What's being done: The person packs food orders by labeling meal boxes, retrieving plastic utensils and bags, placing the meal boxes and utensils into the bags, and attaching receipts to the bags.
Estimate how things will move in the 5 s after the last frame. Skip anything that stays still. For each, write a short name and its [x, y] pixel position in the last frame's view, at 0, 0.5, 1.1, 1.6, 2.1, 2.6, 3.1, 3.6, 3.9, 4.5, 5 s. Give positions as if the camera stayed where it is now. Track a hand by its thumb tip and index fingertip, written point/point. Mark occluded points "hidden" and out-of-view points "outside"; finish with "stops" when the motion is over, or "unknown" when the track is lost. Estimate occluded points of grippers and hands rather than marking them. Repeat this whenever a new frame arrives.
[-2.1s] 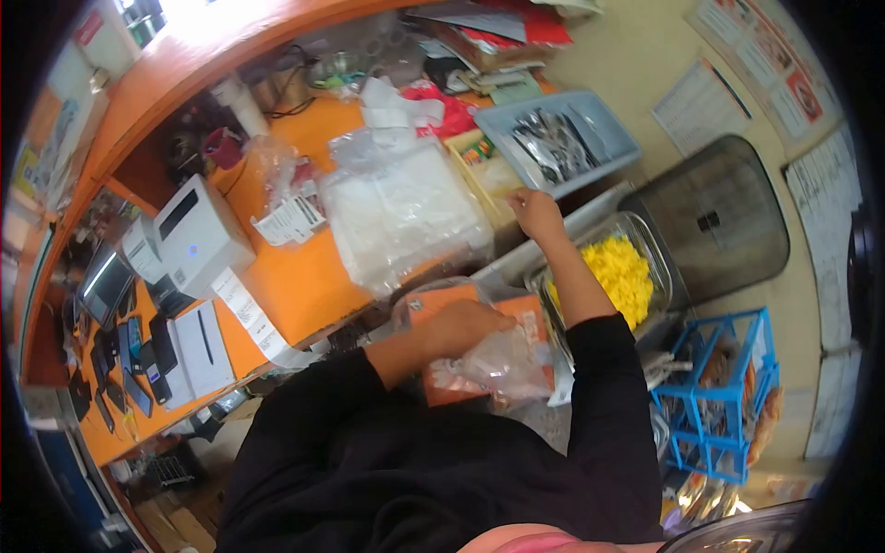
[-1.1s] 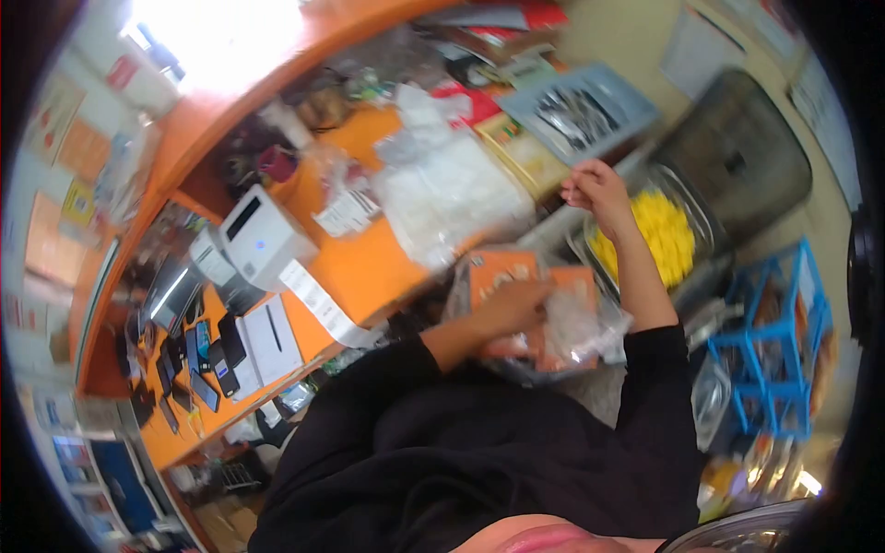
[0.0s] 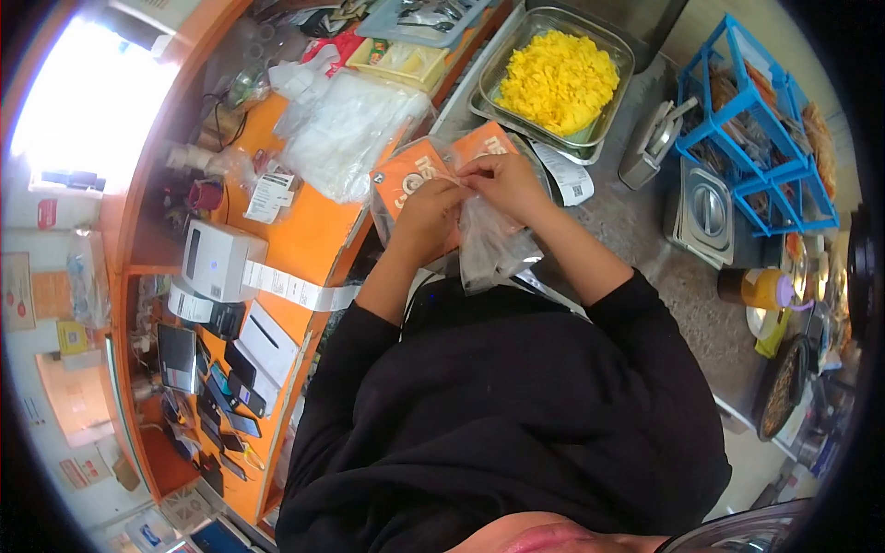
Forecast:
clear plastic bag with orange meal boxes: [449, 194] [455, 196] [459, 194] [460, 192] [465, 184] [439, 193] stops
printed delivery receipt: [567, 176] [567, 176] [567, 176] [572, 185] [577, 197] [570, 216] [563, 172] [562, 173] [553, 187] [510, 206] [513, 203]
strip of printed white labels: [296, 289] [296, 289] [296, 289] [296, 289] [296, 289] [296, 289] [296, 289] [296, 289] [296, 289] [296, 289] [278, 282]
left hand: [459, 201]/[468, 196] [462, 178]/[459, 171] [461, 182]/[462, 178] [459, 183]/[457, 181] [490, 150]/[493, 150] [570, 188]/[585, 175] [544, 167]/[555, 137] [542, 163]/[554, 136] [544, 192]/[551, 158] [506, 248]/[509, 245] [310, 285]/[293, 291]
right hand: [470, 181]/[464, 175] [473, 179]/[470, 173] [477, 179]/[474, 171] [541, 162]/[545, 148] [585, 207]/[582, 177] [614, 233]/[599, 225] [661, 145]/[651, 150] [622, 195]/[625, 203] [612, 167]/[607, 146] [484, 145]/[487, 133] [440, 169]/[432, 149]

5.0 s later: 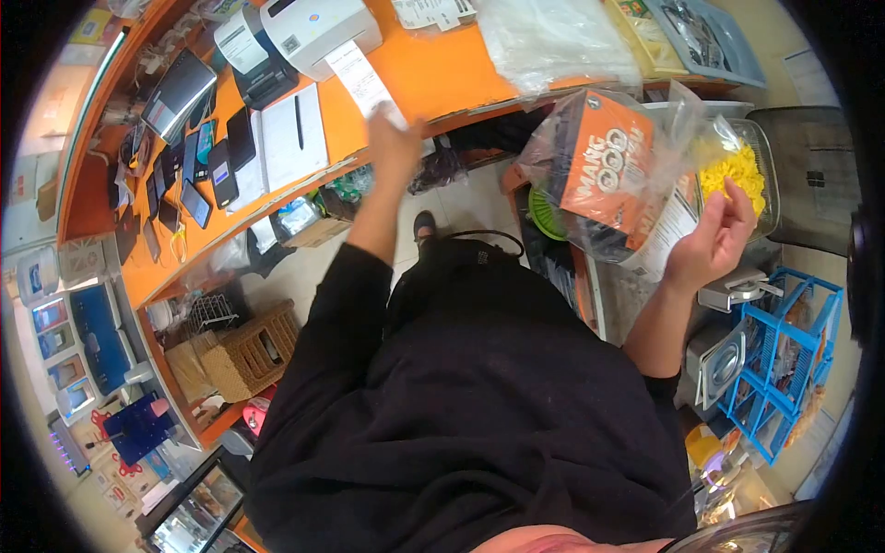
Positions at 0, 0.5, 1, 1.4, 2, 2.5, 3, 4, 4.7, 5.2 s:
clear plastic bag with orange meal boxes: [611, 173] [611, 173] [611, 173] [611, 173] [611, 173] [611, 173] [625, 168] [464, 33] [410, 24] [410, 24]
printed delivery receipt: [669, 232] [669, 232] [669, 232] [669, 232] [669, 232] [666, 232] [675, 254] hidden hidden hidden
strip of printed white labels: [368, 86] [356, 88] [364, 95] [362, 88] [378, 103] stops
small white sticker label: hidden hidden [353, 96] [355, 105] [704, 249] hidden hidden hidden hidden hidden
left hand: [421, 118]/[393, 108] [373, 116]/[378, 100] [358, 120]/[366, 97] [362, 126]/[368, 105] [566, 129]/[576, 93] [650, 281]/[683, 244] [624, 201]/[624, 192] [275, 113]/[277, 113] [248, 71]/[243, 70] [188, 97]/[167, 110]
right hand: [712, 193]/[722, 177] [366, 86]/[358, 69] [352, 85]/[356, 79] [359, 80]/[363, 77] [710, 244]/[713, 248] [677, 233]/[672, 227] [687, 211]/[705, 188] outside outside [326, 11]/outside

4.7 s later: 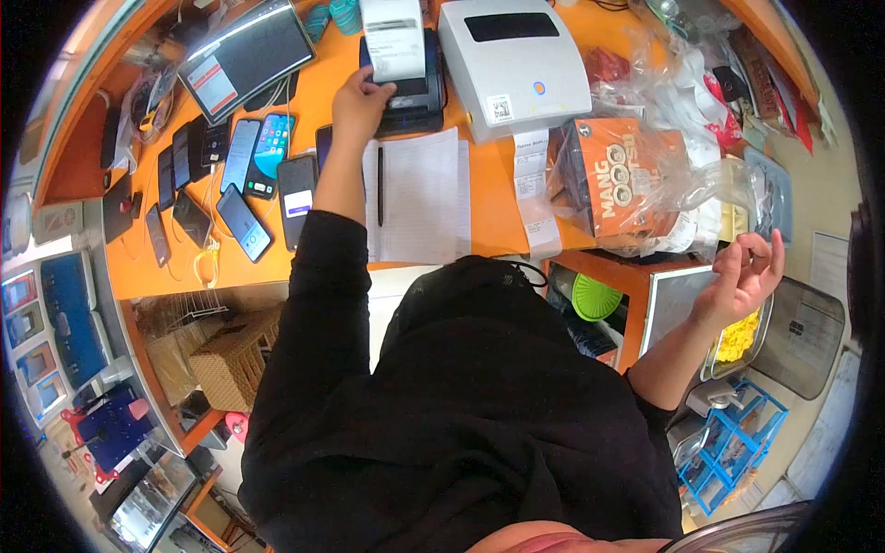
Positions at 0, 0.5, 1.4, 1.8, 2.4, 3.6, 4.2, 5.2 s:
printed order receipt: [394, 37] [386, 45] [374, 42] [402, 60] [413, 119] [491, 255] [508, 263] [586, 286]
left hand: [391, 86]/[375, 74] [282, 81]/[239, 86] [389, 40]/[382, 45] [409, 117]/[405, 115] [410, 109]/[410, 117] [494, 218]/[490, 210] [439, 134]/[444, 149] [395, 82]/[374, 78]
right hand: [738, 244]/[775, 231] [677, 232]/[715, 202] [480, 160]/[458, 129] [419, 117]/[412, 88] [425, 139]/[429, 138] [508, 234]/[514, 198] [526, 245]/[528, 240] [610, 250]/[600, 250]

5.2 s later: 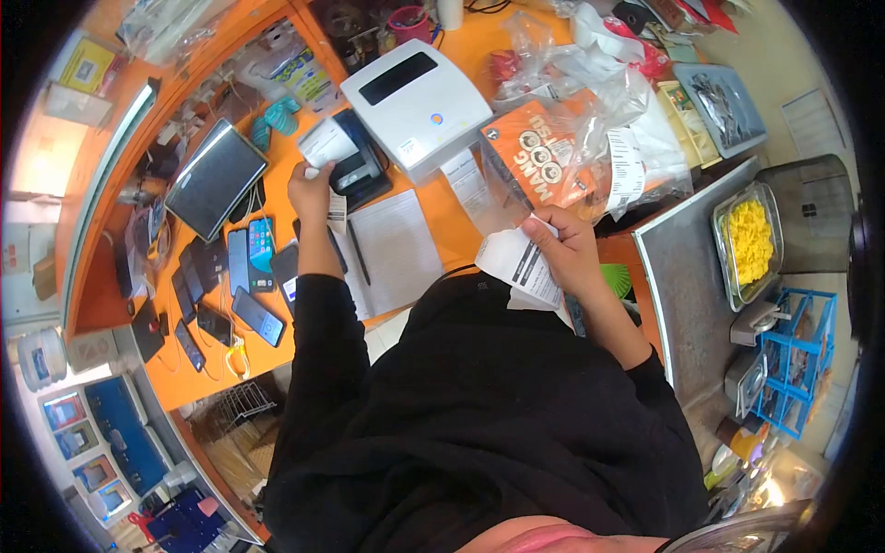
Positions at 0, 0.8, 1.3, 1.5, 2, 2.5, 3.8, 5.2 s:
printed order receipt: [523, 265] [547, 267] [689, 159] [653, 114] [657, 177] [637, 327] [490, 241] hidden
short printed paper slip: [326, 144] [427, 228] [418, 212] [419, 248] [470, 255] [549, 303] hidden hidden
long white label backing strip: [604, 37] [604, 37] [604, 37] [604, 37] [601, 33] [627, 141] [403, 432] [466, 249]
left hand: [330, 163]/[315, 166] [406, 217]/[411, 193] [442, 224]/[445, 207] [402, 245]/[395, 221] [453, 246]/[445, 243] [543, 288]/[546, 260] [401, 405]/[406, 378] [493, 199]/[503, 195]
right hand: [527, 224]/[522, 229] [557, 225]/[550, 226] [688, 115]/[687, 122] [641, 80]/[651, 66] [621, 53]/[622, 50] [608, 309]/[598, 315] [475, 196]/[481, 181] [507, 232]/[510, 230]

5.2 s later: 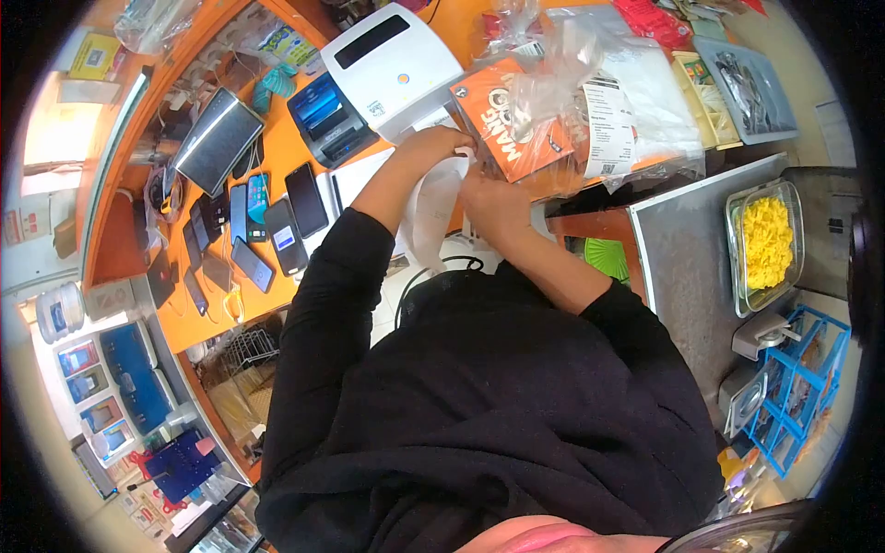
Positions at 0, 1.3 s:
long white label backing strip: [434, 207] [387, 440]
strip of printed white labels: [449, 142] [453, 463]
left hand: [461, 158]/[473, 154] [369, 431]/[375, 425]
right hand: [471, 192]/[476, 191] [514, 389]/[505, 380]

